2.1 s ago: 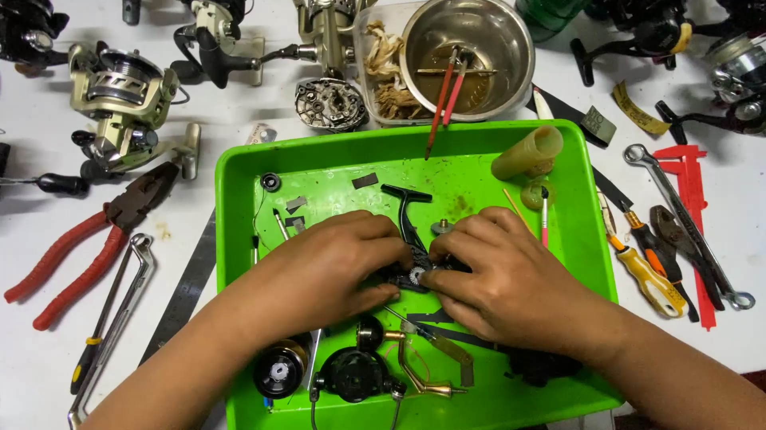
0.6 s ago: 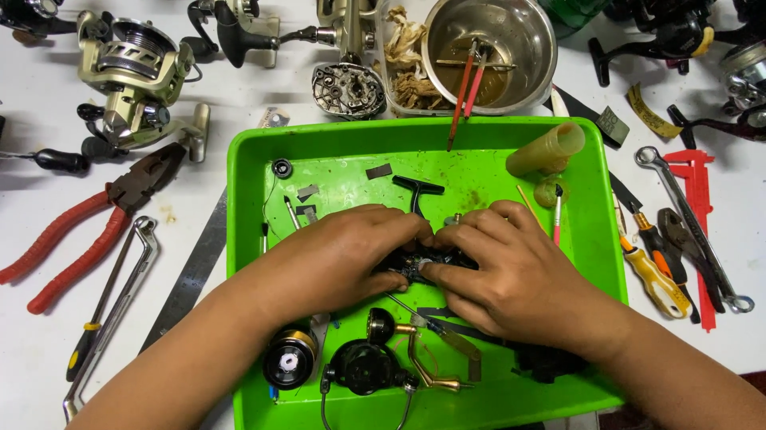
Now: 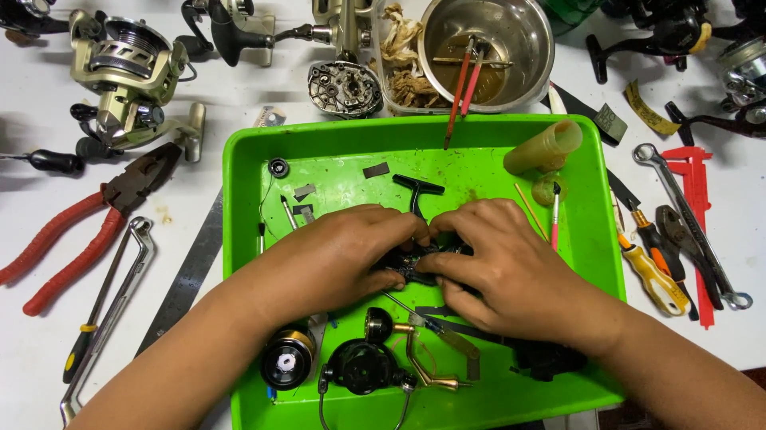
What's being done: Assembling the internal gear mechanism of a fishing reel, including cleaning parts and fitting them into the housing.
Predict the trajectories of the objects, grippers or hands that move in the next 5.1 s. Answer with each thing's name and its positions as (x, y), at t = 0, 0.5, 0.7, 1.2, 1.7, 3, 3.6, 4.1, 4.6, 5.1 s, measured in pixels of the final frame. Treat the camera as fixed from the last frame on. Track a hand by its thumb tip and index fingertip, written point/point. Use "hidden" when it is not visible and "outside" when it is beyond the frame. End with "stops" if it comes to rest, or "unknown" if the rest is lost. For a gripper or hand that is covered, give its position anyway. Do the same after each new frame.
right hand: (442, 281)/(420, 262) (441, 285)/(423, 270) (444, 287)/(427, 270) (448, 281)/(425, 261) (447, 283)/(425, 271) (444, 288)/(434, 271) (445, 278)/(432, 256) (444, 293)/(429, 272) (443, 274)/(439, 257) (451, 287)/(431, 271)

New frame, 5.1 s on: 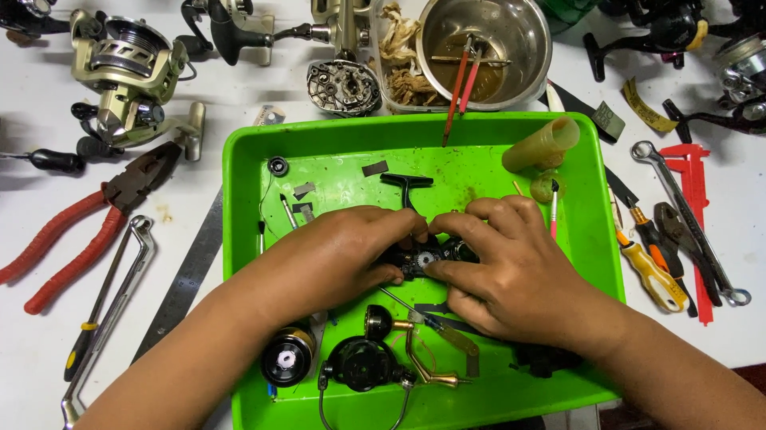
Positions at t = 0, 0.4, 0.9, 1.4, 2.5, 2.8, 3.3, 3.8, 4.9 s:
pink-handled grease brush: (554, 216) (554, 216) (554, 216) (554, 216) (572, 240) (566, 239) (634, 243) (639, 142) (692, 164)
left hand: (394, 282)/(418, 239) (394, 283)/(415, 239) (394, 279)/(421, 234) (397, 281)/(416, 241) (405, 255)/(390, 233) (395, 234)/(383, 221) (400, 239)/(385, 225) (404, 277)/(396, 237) (397, 277)/(399, 239)
right hand: (450, 284)/(430, 268) (447, 274)/(439, 255) (446, 275)/(433, 251) (454, 272)/(433, 258) (563, 254)/(559, 246) (556, 257)/(551, 244) (606, 242)/(602, 229) (601, 148)/(606, 155) (640, 177)/(649, 163)

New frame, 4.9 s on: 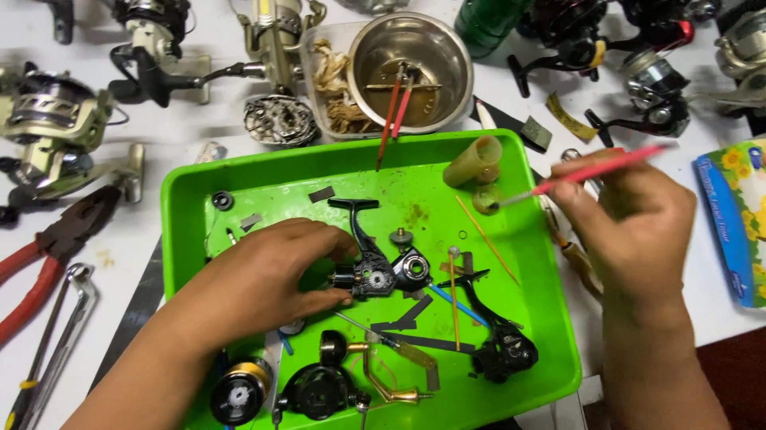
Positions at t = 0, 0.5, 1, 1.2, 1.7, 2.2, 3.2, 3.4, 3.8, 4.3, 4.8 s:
pink-handled grease brush: (580, 174) (438, 273) (427, 285) (426, 293) (429, 280) (439, 265) (427, 278) (435, 278) (432, 315) (442, 316) (437, 285)
right hand: (552, 186)/(560, 172) (405, 285)/(402, 276) (399, 290)/(397, 281) (396, 292)/(395, 289) (397, 286)/(393, 282) (407, 281)/(405, 275) (399, 286)/(390, 282) (407, 283)/(395, 283) (399, 310)/(390, 306) (407, 311)/(398, 312) (409, 291)/(401, 290)

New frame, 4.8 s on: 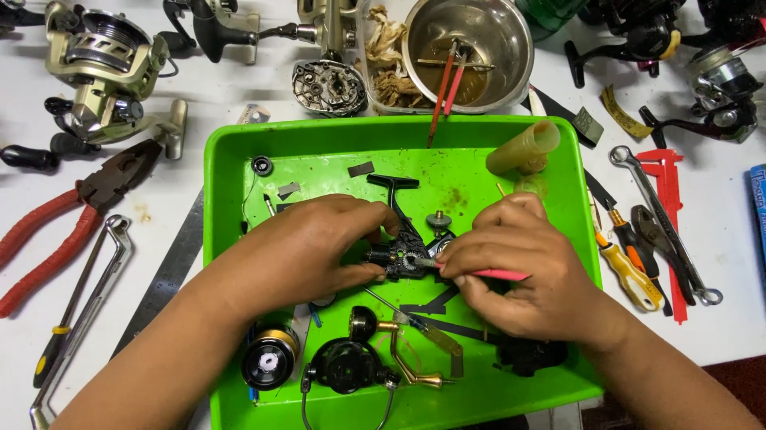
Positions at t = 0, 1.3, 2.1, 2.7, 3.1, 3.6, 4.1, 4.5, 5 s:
pink-handled grease brush: (478, 271) (461, 272) (461, 269) (462, 258) (485, 258) (634, 223) (581, 242) (553, 227) (553, 227)
right hand: (453, 274)/(445, 272) (432, 274)/(429, 272) (435, 271)/(434, 271) (435, 260)/(429, 256) (453, 262)/(449, 258) (589, 212)/(586, 212) (558, 243)/(553, 236) (567, 251)/(560, 249) (436, 258)/(444, 249)

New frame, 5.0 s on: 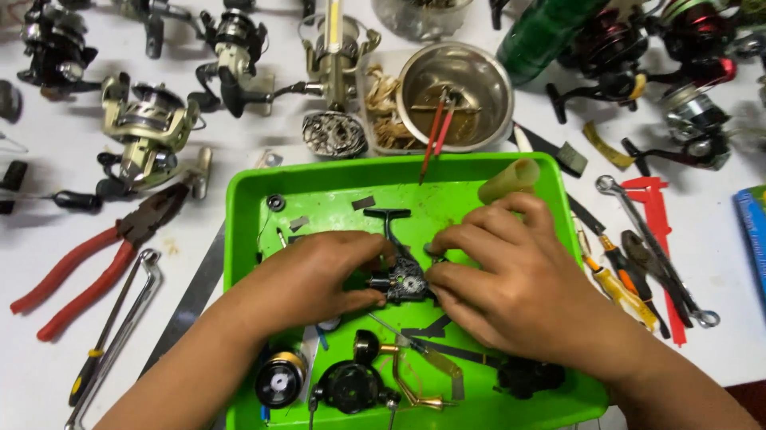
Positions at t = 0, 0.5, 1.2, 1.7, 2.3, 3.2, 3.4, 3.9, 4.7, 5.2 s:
left hand: (381, 305)/(389, 265) (378, 306)/(388, 267) (378, 306)/(390, 266) (379, 305)/(391, 267) (380, 307)/(388, 267) (380, 306)/(392, 268) (380, 306)/(392, 268) (398, 286)/(388, 245) (351, 214)/(356, 222) (381, 247)/(387, 239)
right hand: (427, 283)/(434, 276) (422, 300)/(424, 292) (424, 294)/(418, 287) (432, 298)/(418, 286) (421, 295)/(417, 277) (424, 294)/(417, 281) (439, 268)/(430, 255) (456, 237)/(438, 231) (454, 226)/(444, 228) (435, 245)/(434, 238)

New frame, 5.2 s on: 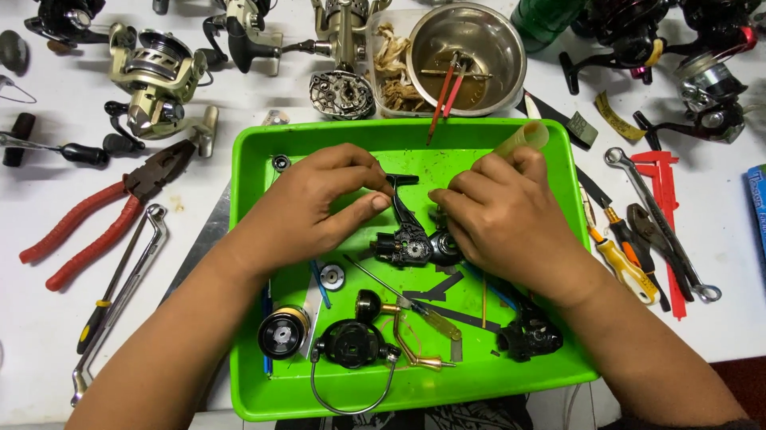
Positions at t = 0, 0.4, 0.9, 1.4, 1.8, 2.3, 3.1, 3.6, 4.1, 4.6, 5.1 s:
metal drive gear with axle: (438, 215) (440, 218) (439, 211) (439, 204) (436, 201) (410, 215) (438, 204) stops
left hand: (385, 200)/(392, 195) (390, 206)/(392, 199) (389, 208)/(390, 198) (392, 218)/(393, 203) (392, 218)/(397, 196) (395, 231)/(394, 211) (377, 186)/(365, 188) (358, 155)/(351, 169) (297, 99)/(333, 115) (386, 21)/outside (423, 88)/(457, 71)
right hand: (439, 206)/(438, 199) (459, 224)/(435, 199) (448, 213)/(454, 203) (445, 201)/(454, 199) (442, 195)/(447, 195) (416, 202)/(428, 205) (441, 204)/(462, 207) (436, 209)/(465, 212) (509, 174)/(527, 191) (536, 47)/(536, 30) (457, 91)/(457, 81)

